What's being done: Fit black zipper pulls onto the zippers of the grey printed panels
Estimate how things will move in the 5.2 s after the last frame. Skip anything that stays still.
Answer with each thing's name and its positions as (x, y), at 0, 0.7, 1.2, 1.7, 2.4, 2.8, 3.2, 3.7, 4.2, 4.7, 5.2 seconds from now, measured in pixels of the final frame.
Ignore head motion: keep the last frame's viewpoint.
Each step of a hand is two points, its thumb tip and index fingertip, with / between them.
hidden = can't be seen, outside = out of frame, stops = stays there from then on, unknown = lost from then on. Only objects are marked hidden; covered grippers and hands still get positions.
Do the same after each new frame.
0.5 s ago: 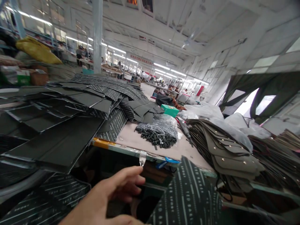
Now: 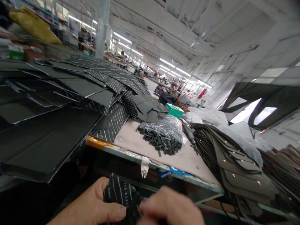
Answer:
grey printed zipper panel: (123, 201) (126, 202) (127, 211) (121, 217) (116, 214) (117, 210) (130, 216) (133, 207) (135, 197) (136, 192) (135, 191)
black zipper pull: hidden (158, 151) (161, 167) (156, 183) (142, 171) (145, 172) stops
left hand: (133, 216)/(132, 221) (119, 222)/(108, 217) (122, 216)/(124, 221) (119, 224)/(121, 222) (115, 221)/(116, 219) (119, 219)/(120, 219) (135, 203)/(130, 209) (140, 197)/(138, 200) (142, 179)/(134, 199) (143, 179)/(137, 194) (145, 178)/(142, 192)

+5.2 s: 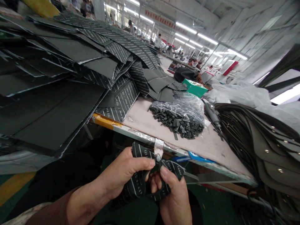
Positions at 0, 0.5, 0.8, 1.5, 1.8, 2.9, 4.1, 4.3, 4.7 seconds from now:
grey printed zipper panel: (148, 175) (147, 176) (147, 176) (150, 173) (149, 172) (150, 169) (148, 177) stops
left hand: (159, 164)/(156, 178) (159, 162)/(151, 177) (159, 161)/(153, 176) (162, 160)/(157, 167) (160, 161)/(158, 168) (161, 162)/(157, 167) (160, 163)/(158, 169) stops
right hand: (163, 167)/(160, 183) (163, 167)/(164, 186) (162, 164)/(162, 179) (161, 162)/(157, 165) (161, 164)/(158, 173) (162, 160)/(158, 161) (161, 164)/(161, 175) (162, 161)/(161, 171) (162, 166)/(160, 170)

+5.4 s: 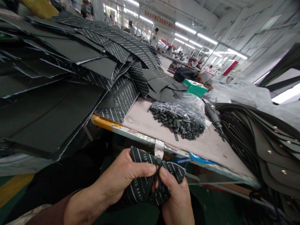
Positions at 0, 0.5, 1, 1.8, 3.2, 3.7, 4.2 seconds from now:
grey printed zipper panel: (149, 180) (150, 174) (153, 187) (150, 194) hidden hidden outside
left hand: (159, 169)/(158, 174) (161, 161)/(159, 161) (148, 182)/(147, 194) (155, 163)/(157, 167) unknown
right hand: (162, 167)/(160, 175) (162, 161)/(160, 160) unknown

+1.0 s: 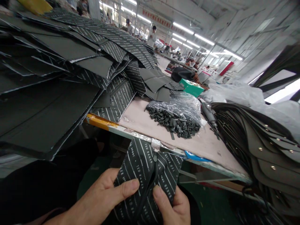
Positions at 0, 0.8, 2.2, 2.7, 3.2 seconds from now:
grey printed zipper panel: (148, 184) (144, 191) hidden hidden outside
left hand: (143, 179)/(143, 191) (151, 161)/(152, 165) unknown

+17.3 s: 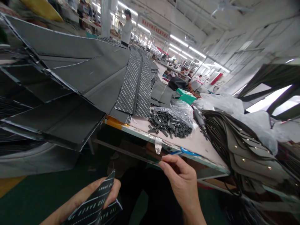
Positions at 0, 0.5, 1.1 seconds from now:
right hand: (161, 163)/(162, 162) (141, 192)/(142, 181) (137, 203)/(132, 201)

